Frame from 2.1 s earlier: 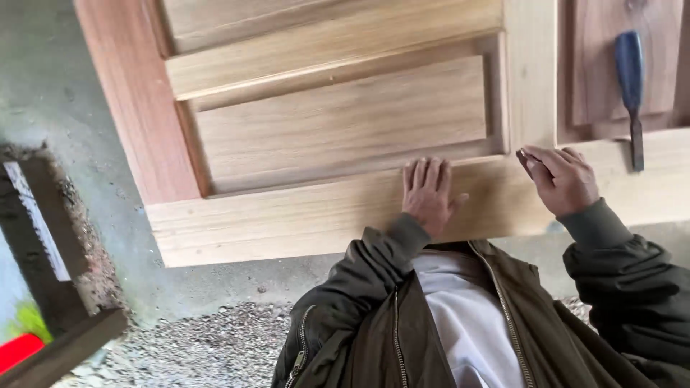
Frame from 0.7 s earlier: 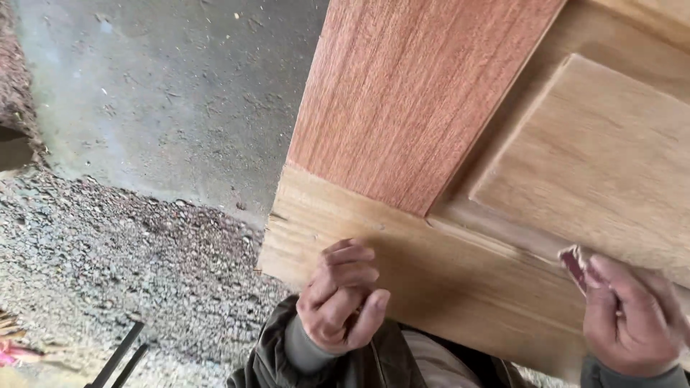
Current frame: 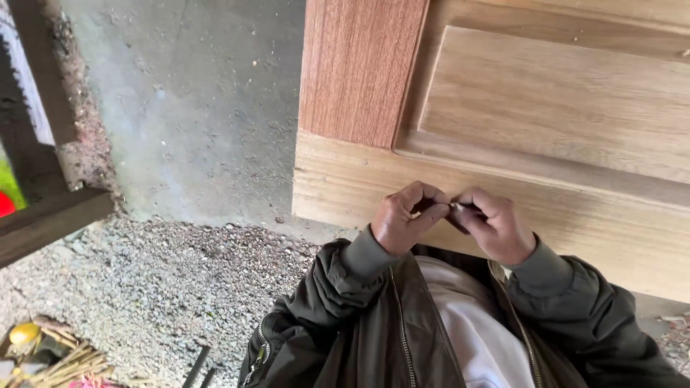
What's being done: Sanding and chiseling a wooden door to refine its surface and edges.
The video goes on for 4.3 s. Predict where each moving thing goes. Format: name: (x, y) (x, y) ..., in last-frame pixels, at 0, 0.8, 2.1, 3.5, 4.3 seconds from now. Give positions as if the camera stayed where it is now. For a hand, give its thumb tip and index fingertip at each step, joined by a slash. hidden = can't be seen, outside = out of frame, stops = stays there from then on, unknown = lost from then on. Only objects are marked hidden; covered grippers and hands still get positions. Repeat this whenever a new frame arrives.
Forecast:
folded piece of sandpaper: (456, 211) (460, 154) (421, 153) (567, 185) outside
left hand: (447, 209)/(446, 200) (420, 170)/(423, 157) (322, 150)/(291, 145) (508, 188)/(508, 174) (556, 196)/(536, 182)
right hand: (451, 208)/(448, 207) (467, 156)/(467, 152) (429, 156)/(419, 153) (575, 192)/(567, 189) outside

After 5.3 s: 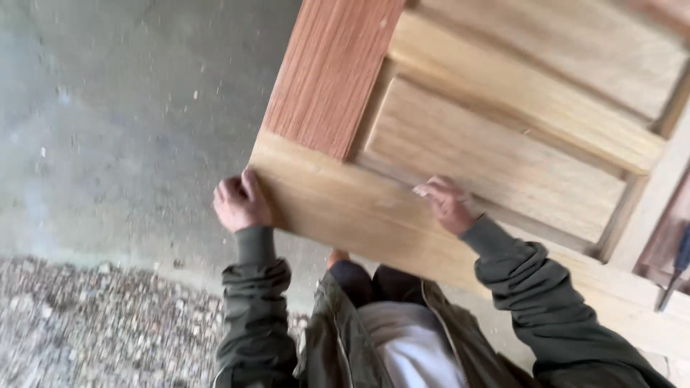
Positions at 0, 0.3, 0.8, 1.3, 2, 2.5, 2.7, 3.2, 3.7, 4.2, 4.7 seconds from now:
folded piece of sandpaper: (422, 191) (357, 164) (360, 158) (359, 164) (440, 194) (407, 183) (503, 222) (522, 234) (575, 255) (602, 268) (375, 180)
left hand: (250, 175)/(242, 186) (252, 172)/(246, 179) (255, 172)/(252, 179) (257, 172)/(251, 182) (256, 170)/(253, 180) (273, 167)/(256, 169) (355, 170)/(344, 160) (524, 246)/(527, 230) (570, 275)/(578, 253) (435, 210)/(427, 193) (265, 155)/(249, 146)
right hand: (430, 198)/(413, 189) (361, 165)/(356, 161) (359, 157)/(361, 155) (364, 167)/(366, 166) (440, 196)/(436, 192) (413, 182)/(416, 187) (512, 224)/(505, 227) (528, 238)/(528, 236) (588, 254)/(585, 263) (603, 268)/(598, 263) (377, 186)/(379, 179)

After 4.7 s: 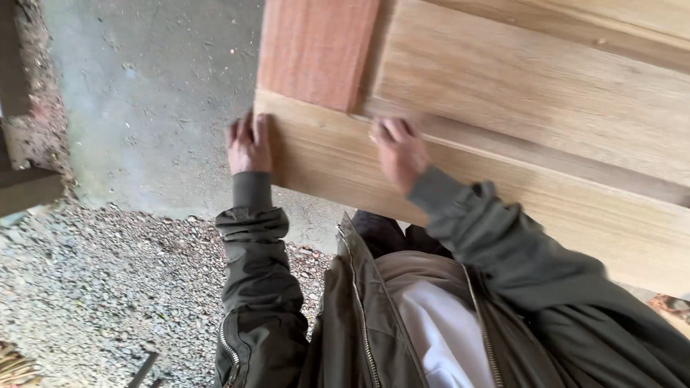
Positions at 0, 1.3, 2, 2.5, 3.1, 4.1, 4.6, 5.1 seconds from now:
folded piece of sandpaper: (375, 133) (410, 129) (347, 108) (355, 85) (356, 99) (395, 118) (371, 105) (377, 103)
left hand: (261, 118)/(249, 110) (276, 98)/(253, 100) (264, 97)/(248, 100) (264, 96)/(247, 100) (264, 96)/(249, 97) (273, 97)/(255, 97) (266, 91)/(254, 102) (281, 95)/(261, 104)
right hand: (378, 138)/(380, 130) (414, 131)/(418, 131) (350, 104)/(352, 111) (357, 88)/(355, 90) (359, 96)/(349, 97) (395, 107)/(398, 102) (383, 104)/(370, 107) (389, 113)/(382, 113)

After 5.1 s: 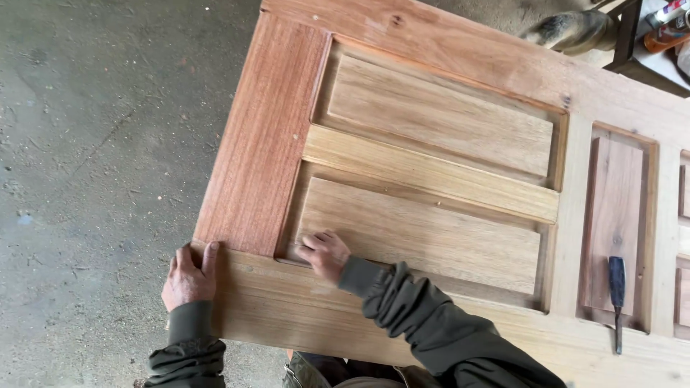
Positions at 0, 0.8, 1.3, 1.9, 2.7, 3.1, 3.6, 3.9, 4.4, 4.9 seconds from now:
folded piece of sandpaper: (300, 245) (361, 272) (495, 296) (435, 285) (402, 287) (540, 316) (597, 326) (610, 325) (576, 354) (524, 364)
blue-handled chisel: (617, 300) (617, 300) (617, 300) (617, 300) (617, 300) (617, 300) (617, 300) (617, 300) (617, 300) (633, 300)
left hand: (213, 244)/(192, 251) (350, 270)/(321, 256) (425, 326)/(421, 290) (232, 285)/(211, 255) (388, 295)/(357, 258) (503, 327)/(479, 284) (550, 332)/(541, 301) (522, 321)/(520, 298) (559, 358)/(548, 331) (527, 363)/(517, 361)
right hand: (310, 253)/(304, 253) (376, 269)/(368, 270) (496, 292)/(499, 293) (435, 281)/(443, 282) (407, 285)/(405, 280) (544, 314)/(539, 310) (604, 322)/(602, 318) (614, 321)/(608, 315) (584, 351)/(584, 348) (613, 318)/(622, 315)

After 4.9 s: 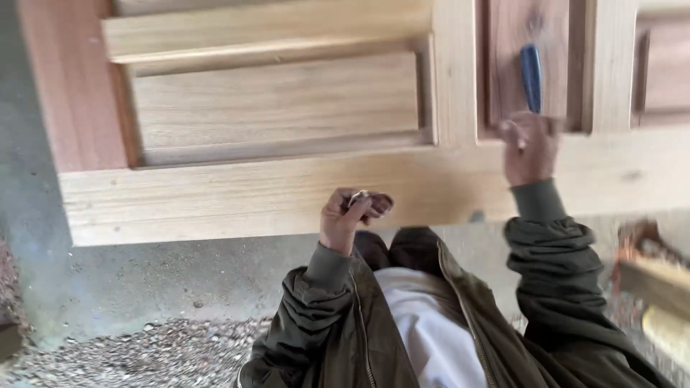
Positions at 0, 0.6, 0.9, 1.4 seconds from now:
folded piece of sandpaper: (370, 202) (476, 173) (512, 196) (471, 220)
blue-handled chisel: (534, 99) (569, 65) (575, 66) (575, 66)
left hand: (369, 199)/(366, 201) (459, 173)/(463, 185) (497, 188)/(502, 209) (463, 226)/(459, 226)
right hand: (499, 129)/(514, 122) (563, 87)/(562, 65) (517, 203)/(512, 198) (479, 222)/(473, 214)

